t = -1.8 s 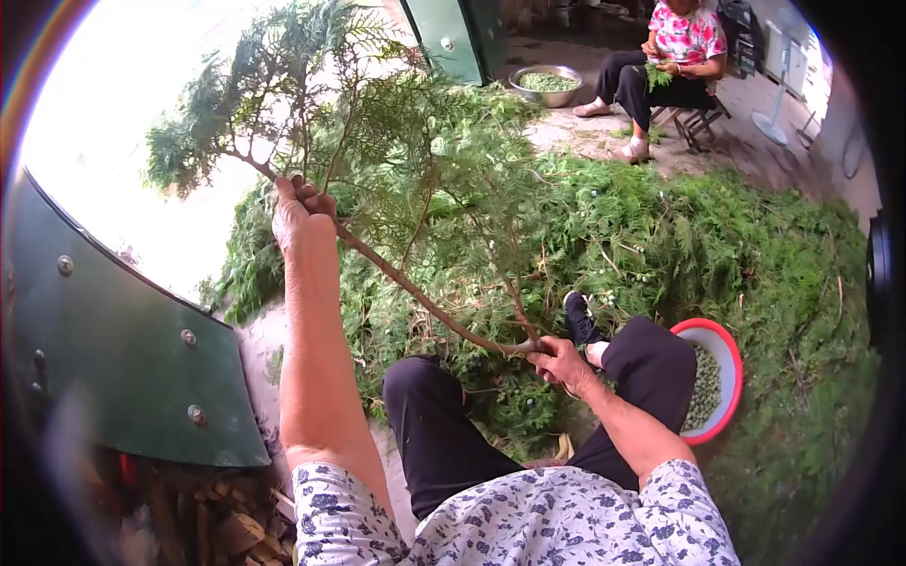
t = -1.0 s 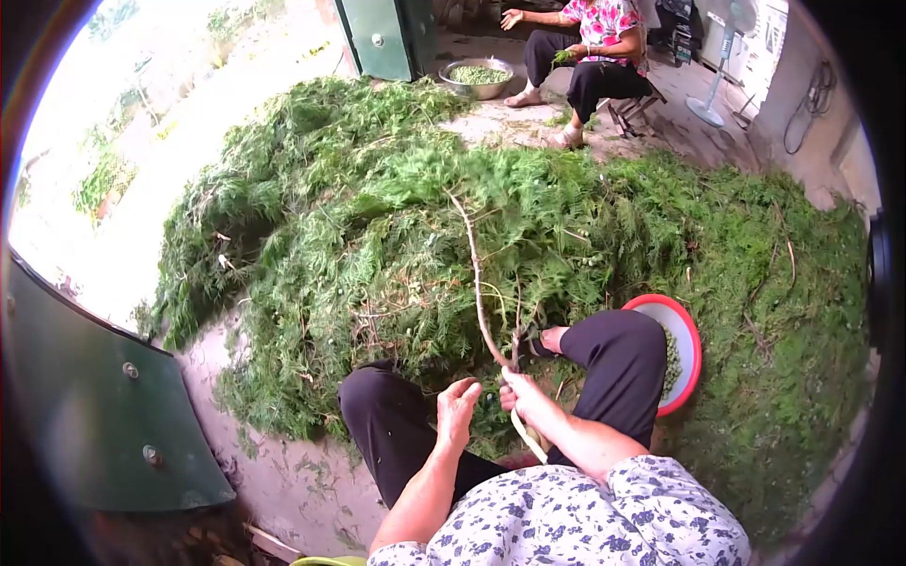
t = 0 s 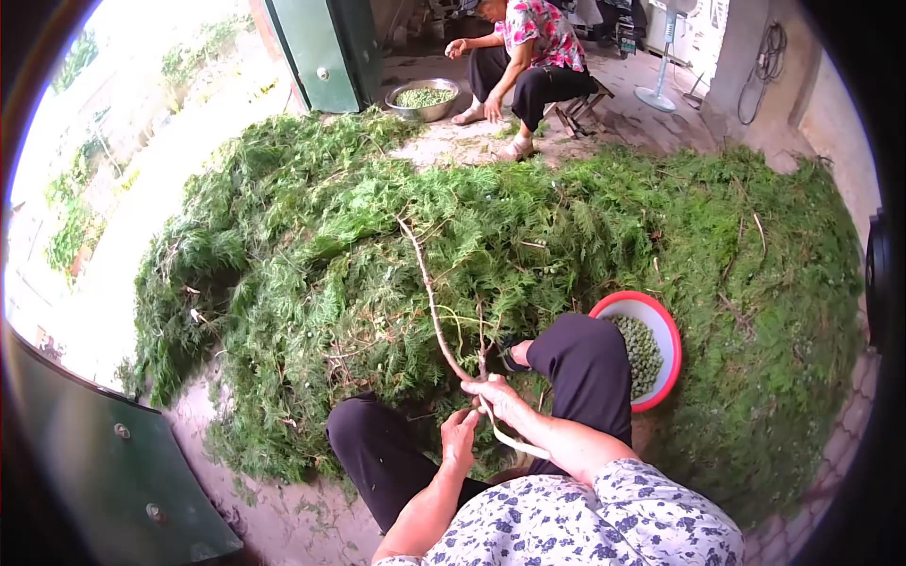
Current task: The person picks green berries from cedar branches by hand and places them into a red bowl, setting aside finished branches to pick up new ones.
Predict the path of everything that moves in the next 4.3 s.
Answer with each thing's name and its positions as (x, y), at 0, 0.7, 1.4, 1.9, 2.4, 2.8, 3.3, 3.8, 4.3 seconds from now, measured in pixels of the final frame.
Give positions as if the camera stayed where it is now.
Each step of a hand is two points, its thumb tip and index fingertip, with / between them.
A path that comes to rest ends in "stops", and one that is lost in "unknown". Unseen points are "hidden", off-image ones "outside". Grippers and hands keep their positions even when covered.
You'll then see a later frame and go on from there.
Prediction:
large forked cedar branch: (436, 304) (474, 216) (437, 308) (437, 301) (503, 217) (498, 227) (458, 296) (455, 292) (508, 187)
right hand: (464, 385)/(470, 384) (485, 348)/(494, 339) (470, 406)/(468, 406) (468, 396)/(473, 392) (504, 335)/(516, 329) (504, 337)/(513, 328) (481, 399)/(489, 394) (482, 390)/(492, 382) (518, 294)/(526, 291)

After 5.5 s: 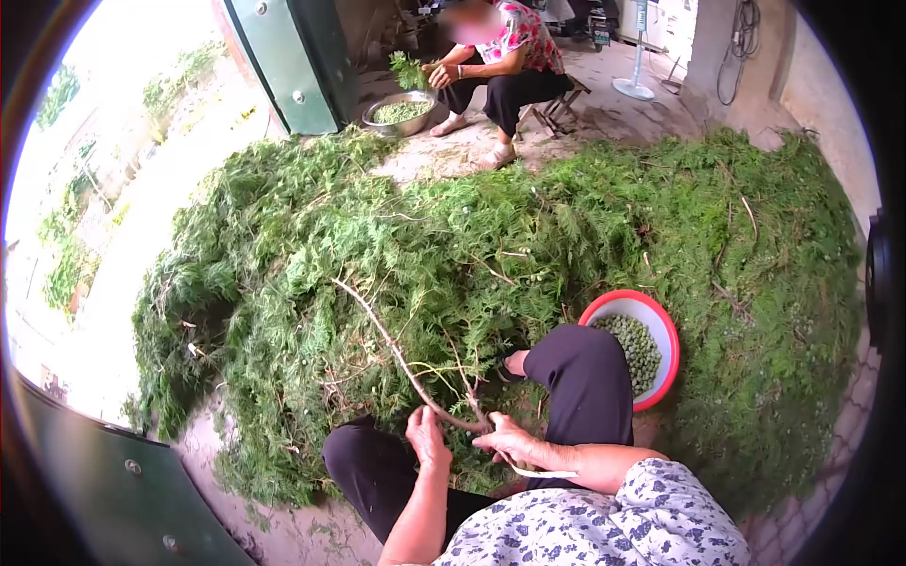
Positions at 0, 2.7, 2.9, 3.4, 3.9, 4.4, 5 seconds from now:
left hand: (429, 407)/(431, 404) (276, 370)/(272, 356) (144, 333)/(141, 328) (384, 363)/(381, 353) (420, 370)/(420, 382) (392, 348)/(402, 360) (389, 357)/(394, 355)
right hand: (473, 442)/(483, 428) (468, 482)/(462, 476) (455, 478)/(455, 469) (423, 404)/(425, 399) (417, 417)/(421, 420) (401, 398)/(405, 399) (404, 399)/(405, 402)

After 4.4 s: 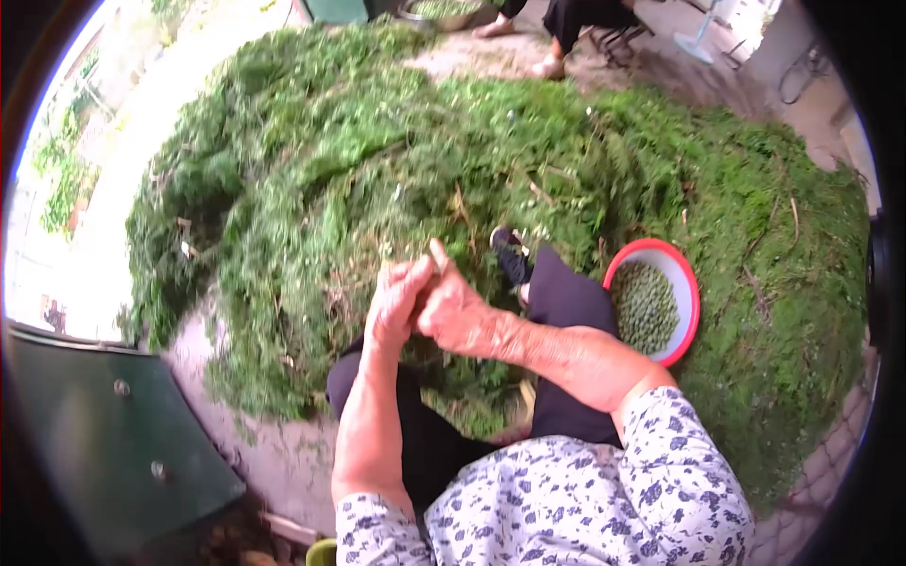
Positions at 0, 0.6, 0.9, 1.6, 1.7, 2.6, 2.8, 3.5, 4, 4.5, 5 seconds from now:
small forked cedar sprig: (361, 280) (361, 280) (361, 280) (361, 280) (361, 280) (356, 258) (350, 213) (371, 141) (329, 226) (312, 222) (328, 213)
left hand: (430, 262)/(438, 278) (422, 272)/(429, 270) (430, 276)/(434, 284) (465, 273)/(457, 270) (464, 272)/(459, 271) (408, 254)/(401, 257) (313, 236)/(314, 233) (333, 206)/(350, 206) (299, 216)/(322, 215) (302, 214)/(308, 211) (327, 211)/(331, 208)
right hand: (428, 324)/(432, 325) (433, 326)/(433, 328) (447, 357)/(444, 354) (455, 345)/(452, 343) (442, 340)/(435, 334) (393, 244)/(399, 239) (401, 194)/(405, 189) (426, 145)/(430, 144) (407, 199)/(381, 198) (398, 197)/(368, 189) (388, 179)/(389, 177)

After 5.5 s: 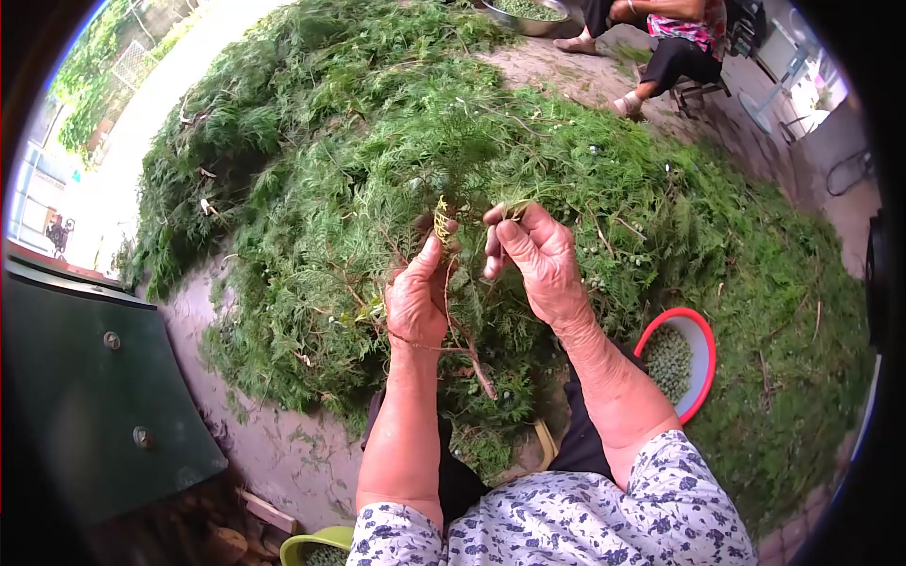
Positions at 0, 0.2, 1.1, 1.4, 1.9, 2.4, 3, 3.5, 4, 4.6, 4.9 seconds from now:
small forked cedar sprig: (432, 262) (431, 263) (447, 274) (448, 276) (444, 279) (451, 275) (455, 270) (447, 264) (451, 276) (470, 282) (465, 280)
handful of green cedar berries: hidden (465, 191) (464, 227) (473, 234) (472, 235) (502, 222) (485, 222) (513, 200) (506, 233) hidden hidden
left hand: (430, 236)/(442, 224) (425, 240)/(439, 231) (438, 244)/(448, 245) (456, 248)/(463, 250) (466, 254)/(454, 244) (457, 250)/(461, 243) (473, 246)/(472, 251) (427, 239)/(436, 238) (477, 256)/(470, 241) (442, 282)/(461, 279) (448, 271)/(469, 276)
right hand: (500, 226)/(488, 220) (474, 256)/(470, 235) (486, 235)/(482, 218) (480, 240)/(476, 221) (478, 237)/(473, 223) (509, 210)/(497, 208) (485, 223)/(483, 215) (533, 193)/(518, 192) (513, 205)/(491, 207) (446, 301)/(450, 290) (445, 313)/(447, 301)

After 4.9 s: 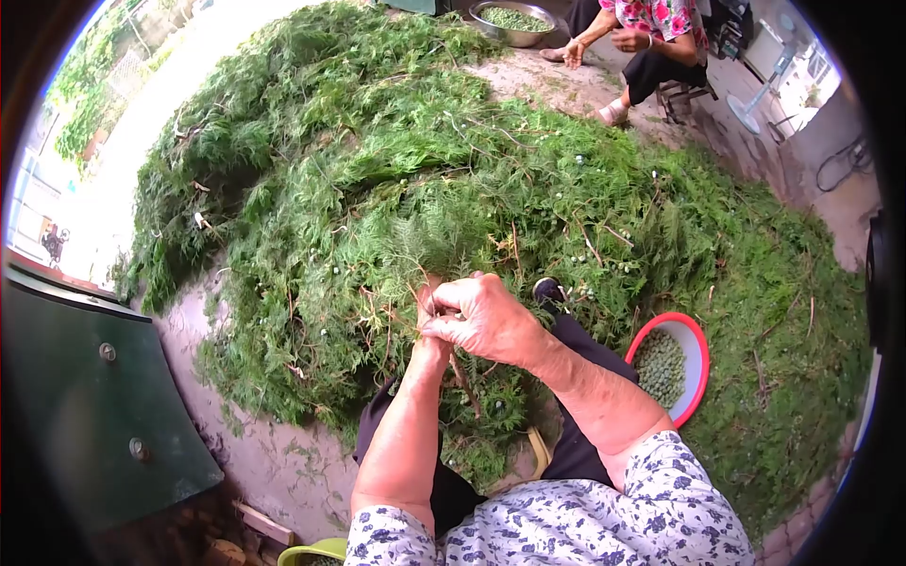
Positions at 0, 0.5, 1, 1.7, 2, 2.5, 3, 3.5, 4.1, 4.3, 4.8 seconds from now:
small forked cedar sprig: (450, 290) (462, 262) (434, 283) (435, 296) (440, 297) (450, 305) (437, 305) (432, 302) (417, 296) (406, 287) (405, 290)
handful of green cedar berries: hidden hidden hidden hidden (456, 244) (455, 248) (449, 251) (460, 249) (502, 253) hidden hidden
left hand: (434, 282)/(455, 287) (431, 252)/(428, 241) (423, 251)/(413, 245) (433, 252)/(419, 242) (441, 255)/(425, 243) (445, 261)/(428, 248) (438, 259)/(415, 244) (438, 257)/(416, 244) (375, 255)/(372, 240) (350, 258)/(353, 242) (335, 260)/(342, 248)
right hand: (430, 322)/(432, 310) (465, 263)/(466, 261) (442, 298)/(444, 283) (491, 223)/(489, 214) (460, 260)/(461, 231) (457, 269)/(459, 231) (453, 272)/(455, 235) (468, 245)/(465, 234) (500, 221)/(492, 232) (486, 254)/(485, 258) (458, 319)/(470, 333)

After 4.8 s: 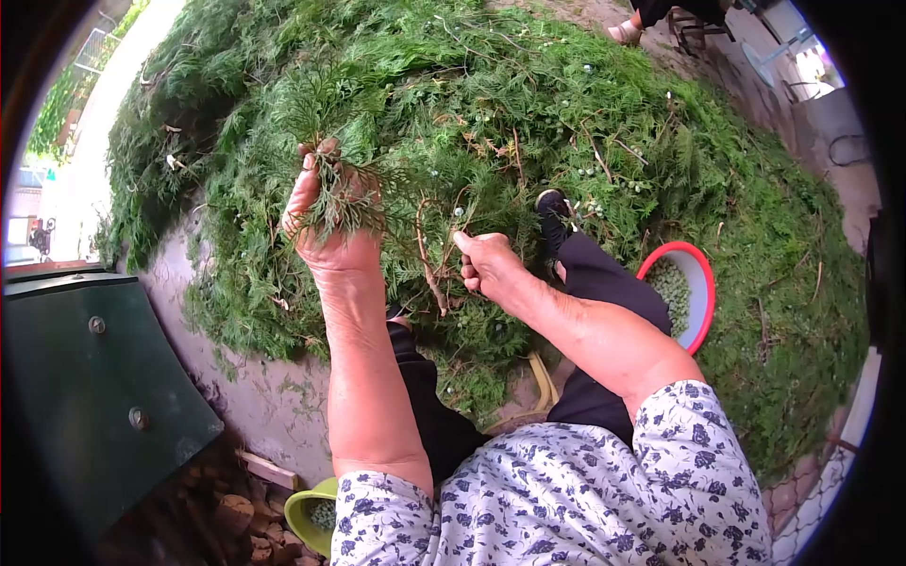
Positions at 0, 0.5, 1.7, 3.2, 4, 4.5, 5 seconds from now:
small forked cedar sprig: (389, 198) (422, 190) (396, 212) (649, 333) (562, 395) (462, 333) (564, 364)
left hand: (299, 167)/(307, 151) (290, 174)/(294, 176) (342, 164)/(347, 161) (563, 364)/(655, 314) (409, 469)/(482, 459) (399, 321)/(374, 299) (532, 361)/(531, 341)
right hand: (453, 232)/(469, 248) (442, 208)/(437, 211) (548, 145)/(539, 153) (540, 301)/(539, 287) (552, 276)/(543, 278) (554, 311)/(546, 293) (544, 360)/(549, 315)

